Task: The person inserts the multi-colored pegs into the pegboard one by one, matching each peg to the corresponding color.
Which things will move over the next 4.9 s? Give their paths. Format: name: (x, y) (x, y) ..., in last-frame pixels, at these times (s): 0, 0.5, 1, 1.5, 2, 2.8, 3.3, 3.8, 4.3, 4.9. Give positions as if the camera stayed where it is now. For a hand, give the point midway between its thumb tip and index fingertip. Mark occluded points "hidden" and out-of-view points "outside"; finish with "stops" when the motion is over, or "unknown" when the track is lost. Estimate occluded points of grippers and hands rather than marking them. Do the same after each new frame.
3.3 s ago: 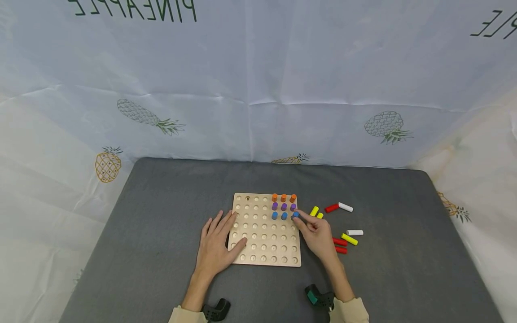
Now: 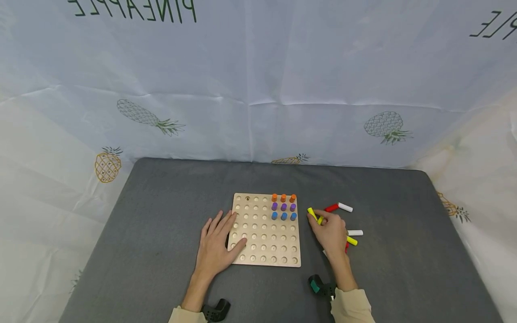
yellow peg: (313, 214) (312, 215) (311, 216) (309, 209) (307, 209) (289, 213) (279, 219) (276, 223) stops
right hand: (312, 214) (310, 215) (309, 215) (310, 212) (306, 211) (287, 216) (276, 223) (274, 225) stops

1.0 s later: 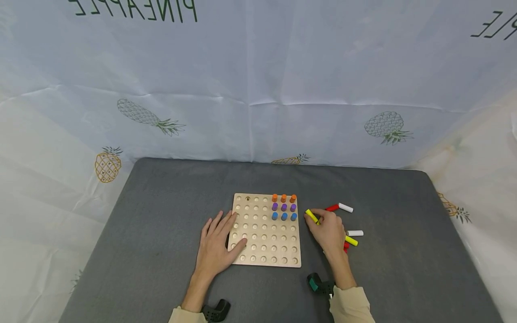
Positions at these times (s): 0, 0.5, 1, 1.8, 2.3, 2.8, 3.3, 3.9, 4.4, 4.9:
yellow peg: (312, 216) (310, 209) (308, 209) (289, 213) (279, 220) (276, 223) stops
right hand: (310, 215) (310, 212) (307, 212) (287, 217) (276, 223) (274, 226) (272, 228) (273, 228) (286, 222) (316, 218)

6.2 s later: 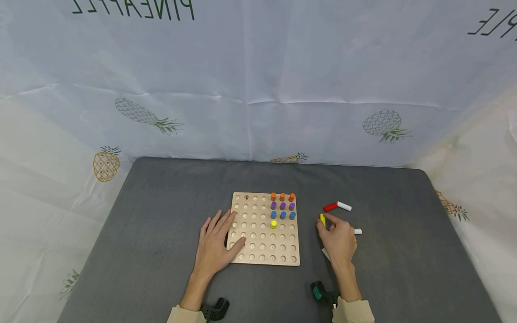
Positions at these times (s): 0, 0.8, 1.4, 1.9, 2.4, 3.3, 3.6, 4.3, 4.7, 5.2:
yellow peg: (323, 220) (325, 222) (320, 221) (312, 218) (301, 219) (285, 222) stops
right hand: (323, 219) (322, 221) (318, 220) (312, 221) (301, 222) (283, 225) (281, 225) (281, 226) (280, 227) (292, 228)

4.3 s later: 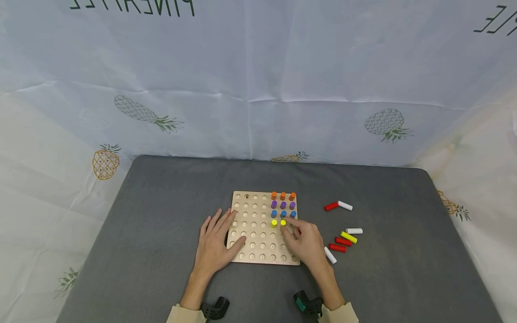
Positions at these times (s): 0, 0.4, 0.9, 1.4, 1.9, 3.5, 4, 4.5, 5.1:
yellow peg: (349, 237) (349, 237) (349, 237) (349, 237) (349, 236) (345, 230) (343, 227) (331, 223) (314, 221)
right hand: (281, 226) (281, 227) (292, 228) (324, 232) (344, 237) (343, 229) (342, 228) (331, 228) (314, 226)

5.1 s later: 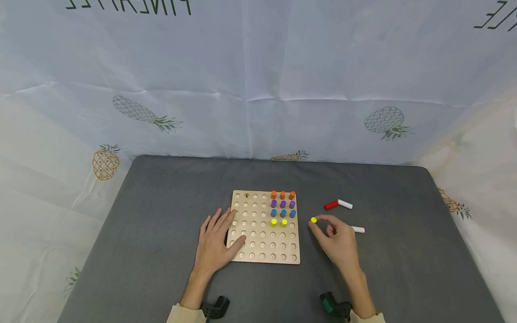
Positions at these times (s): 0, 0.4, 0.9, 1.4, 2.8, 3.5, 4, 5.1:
yellow peg: (313, 220) (304, 220) (297, 220) (294, 221) stops
white peg: hidden hidden hidden hidden hidden (330, 254) (331, 252) (322, 243)
right hand: (313, 225) (303, 225) (295, 226) (292, 225) (302, 234) (323, 253) (326, 253) (321, 249)

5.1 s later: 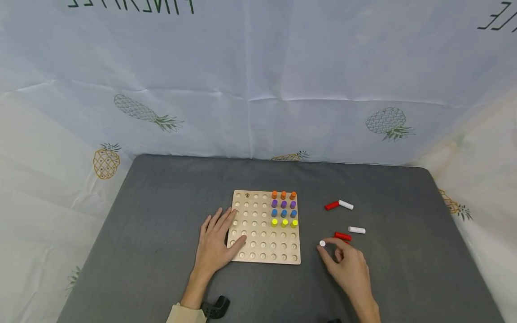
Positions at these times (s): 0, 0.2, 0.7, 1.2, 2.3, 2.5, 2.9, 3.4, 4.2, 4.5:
white peg: (322, 243) (319, 242) (305, 235) (290, 232) (275, 232) stops
right hand: (322, 249) (318, 247) (304, 241) (288, 238) (271, 237) (271, 237) (271, 238) (274, 237) (328, 229) (341, 230)

